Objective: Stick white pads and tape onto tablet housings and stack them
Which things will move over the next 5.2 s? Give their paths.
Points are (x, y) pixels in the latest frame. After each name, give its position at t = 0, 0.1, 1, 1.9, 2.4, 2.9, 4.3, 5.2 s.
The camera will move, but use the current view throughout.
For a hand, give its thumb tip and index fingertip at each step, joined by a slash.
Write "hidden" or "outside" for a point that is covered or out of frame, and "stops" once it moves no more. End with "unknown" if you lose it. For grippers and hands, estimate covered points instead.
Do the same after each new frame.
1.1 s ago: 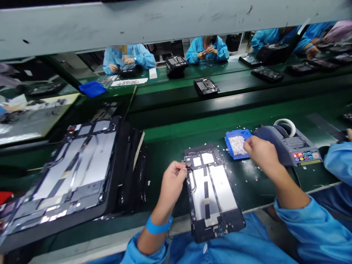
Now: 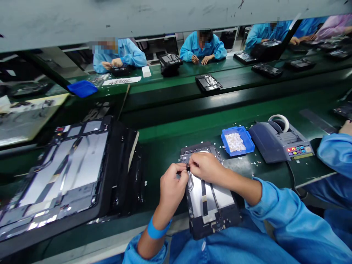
small strip of black tape: hidden hidden hidden hidden hidden (293, 159) (290, 164) (188, 155)
left hand: (183, 171)/(186, 171) (183, 171)/(186, 172) (173, 164)/(177, 162) (178, 167)/(186, 160) (184, 155)/(185, 157) (186, 152)/(183, 153) (183, 160)/(182, 158) (177, 162)/(176, 158)
right hand: (194, 166)/(191, 168) (194, 165)/(192, 168) (189, 153)/(193, 155) (191, 156)/(189, 157) (209, 160)/(199, 156) (300, 153)/(297, 159) (290, 164)/(293, 170) (195, 158)/(190, 157)

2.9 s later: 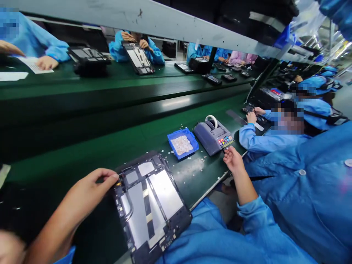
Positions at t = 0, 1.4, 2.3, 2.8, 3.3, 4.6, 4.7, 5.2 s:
black tablet housing with silver panels: (151, 205) (151, 205) (151, 205) (151, 205) (151, 205) (151, 205) (151, 205) (129, 234)
small strip of black tape: (225, 150) (223, 155) (122, 179) (121, 178) (123, 177) (123, 176) (122, 177) hidden
left hand: (118, 176)/(115, 178) (106, 190)/(107, 187) (97, 195)/(98, 189) (115, 184)/(117, 188) (118, 179)/(122, 182) (123, 184)/(121, 174) (118, 186)/(113, 176) (69, 249)/(50, 223)
right hand: (227, 144)/(227, 149) (222, 155)/(225, 159) (133, 179)/(125, 180) (132, 179)/(128, 180) (135, 177)/(128, 177) (135, 177)/(124, 179) (142, 172)/(128, 173) (157, 206)/(145, 184)

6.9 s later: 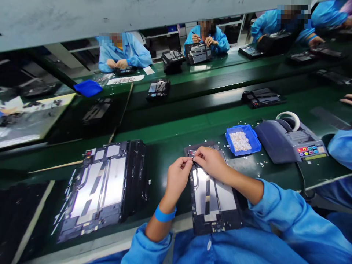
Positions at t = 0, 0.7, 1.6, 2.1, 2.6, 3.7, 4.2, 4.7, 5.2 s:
small strip of black tape: hidden hidden hidden hidden hidden hidden hidden (304, 161) (216, 167)
left hand: (191, 161)/(193, 162) (193, 164)/(194, 166) (188, 163)/(190, 164) (190, 163)/(192, 165) (179, 159)/(182, 160) (187, 164)/(194, 160) (195, 154)/(192, 155) (192, 153)/(189, 155) (215, 165)/(214, 163)
right hand: (195, 158)/(194, 160) (212, 156)/(211, 160) (196, 162)/(196, 165) (199, 160)/(197, 164) (212, 151)/(211, 155) (201, 163)/(195, 162) (253, 166)/(247, 161) (306, 157)/(309, 164) (215, 167)/(213, 170)

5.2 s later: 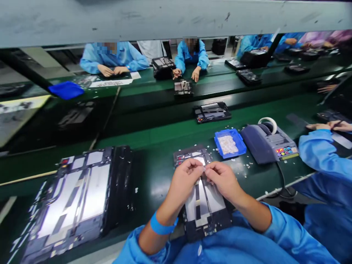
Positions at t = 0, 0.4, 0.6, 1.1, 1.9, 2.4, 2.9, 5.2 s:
small strip of black tape: (204, 169) (183, 159) (182, 159) (184, 158) (187, 158) (185, 159) (185, 159) hidden
left hand: (204, 168)/(203, 166) (176, 166)/(177, 168) (179, 164)/(180, 166) (180, 161)/(182, 164) (182, 160)/(184, 162) (178, 161)/(180, 158) (180, 170)/(185, 161) (155, 154)/(156, 153)
right hand: (204, 170)/(202, 173) (194, 162)/(189, 162) stops

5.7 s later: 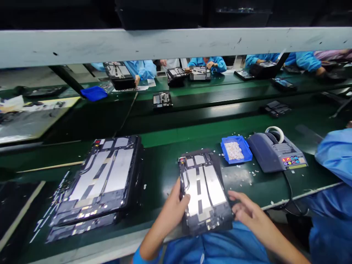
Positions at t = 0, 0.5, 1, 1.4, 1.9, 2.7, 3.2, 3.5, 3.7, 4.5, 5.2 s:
left hand: (189, 193)/(186, 175) (183, 176)/(188, 164) (186, 169)/(191, 171) (188, 173)/(190, 171) (189, 176)/(191, 177) (192, 174)/(194, 174) (192, 175)/(194, 175) (189, 171)/(187, 172) (188, 170)/(186, 173) (189, 173)/(187, 174) (182, 172)/(186, 166)
right hand: (236, 206)/(229, 191) (232, 193)/(227, 178) (195, 167)/(190, 165) (192, 168)/(190, 169) (194, 172)/(192, 174) (199, 172)/(198, 175) (209, 167)/(208, 170) (238, 153)/(238, 157) (197, 168)/(196, 171) (231, 151)/(231, 155) (193, 163)/(195, 168)

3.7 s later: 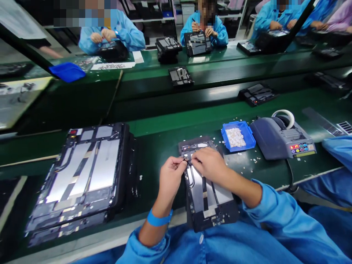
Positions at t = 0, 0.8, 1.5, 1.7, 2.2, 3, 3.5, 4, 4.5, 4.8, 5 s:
small strip of black tape: hidden hidden hidden hidden hidden (292, 162) (292, 163) (201, 165) (188, 153) stops
left hand: (186, 161)/(183, 163) (187, 163)/(184, 165) (180, 162)/(183, 156) (180, 162)/(185, 155) (178, 162)/(186, 156) (189, 154)/(184, 154) (178, 155)/(174, 151) (197, 160)/(196, 162) (184, 159)/(186, 161) stops
right hand: (195, 158)/(195, 161) (234, 139)/(233, 143) (191, 152)/(193, 157) (190, 152)/(193, 157) (195, 162)/(187, 160) (296, 162)/(294, 165) (298, 158)/(298, 166) (208, 162)/(204, 163) (196, 155)/(190, 153) stops

